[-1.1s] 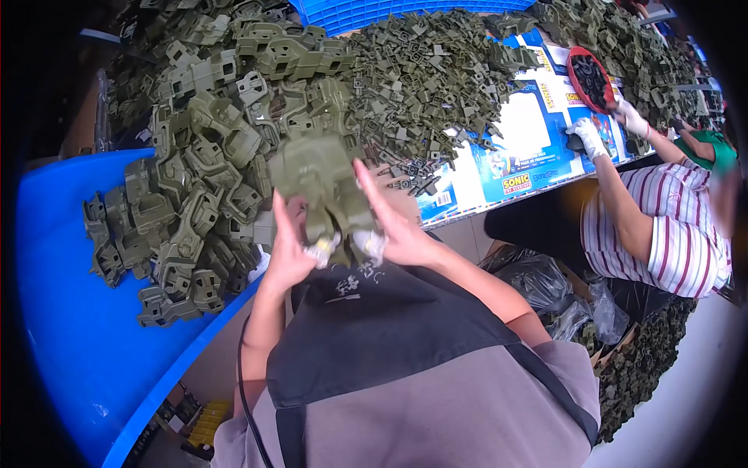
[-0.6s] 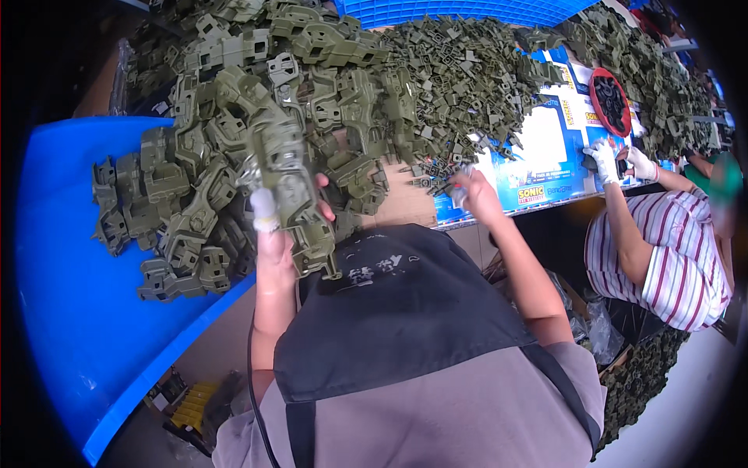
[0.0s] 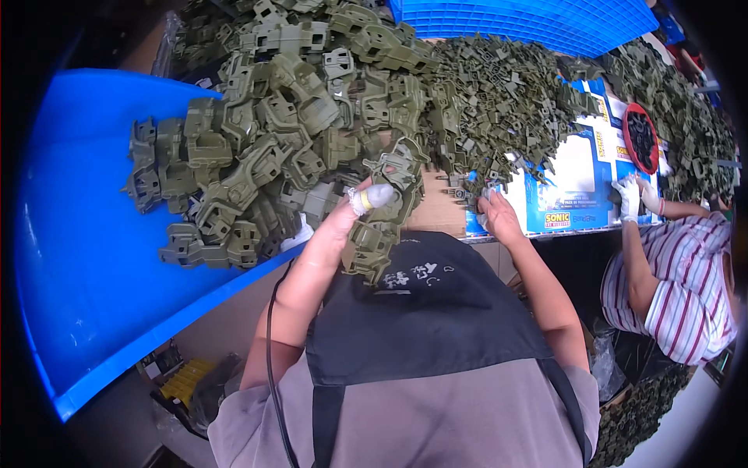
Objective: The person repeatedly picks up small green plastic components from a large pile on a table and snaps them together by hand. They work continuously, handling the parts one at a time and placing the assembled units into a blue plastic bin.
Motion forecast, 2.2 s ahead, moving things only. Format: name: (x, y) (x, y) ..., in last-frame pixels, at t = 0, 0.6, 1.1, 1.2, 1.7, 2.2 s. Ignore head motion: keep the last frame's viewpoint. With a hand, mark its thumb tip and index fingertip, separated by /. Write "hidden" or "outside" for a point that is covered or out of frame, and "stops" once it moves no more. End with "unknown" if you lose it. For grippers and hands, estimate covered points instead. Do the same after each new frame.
left hand: (381, 190)/(392, 173) (413, 215)/(416, 175) (420, 220)/(420, 175) (423, 217)/(423, 174) (380, 171)/(397, 165) (377, 184)/(396, 191)
right hand: (486, 211)/(481, 204) (448, 205)/(439, 190) (445, 191)/(439, 179) (447, 190)/(440, 179) (460, 184)/(452, 157) (463, 232)/(457, 216)

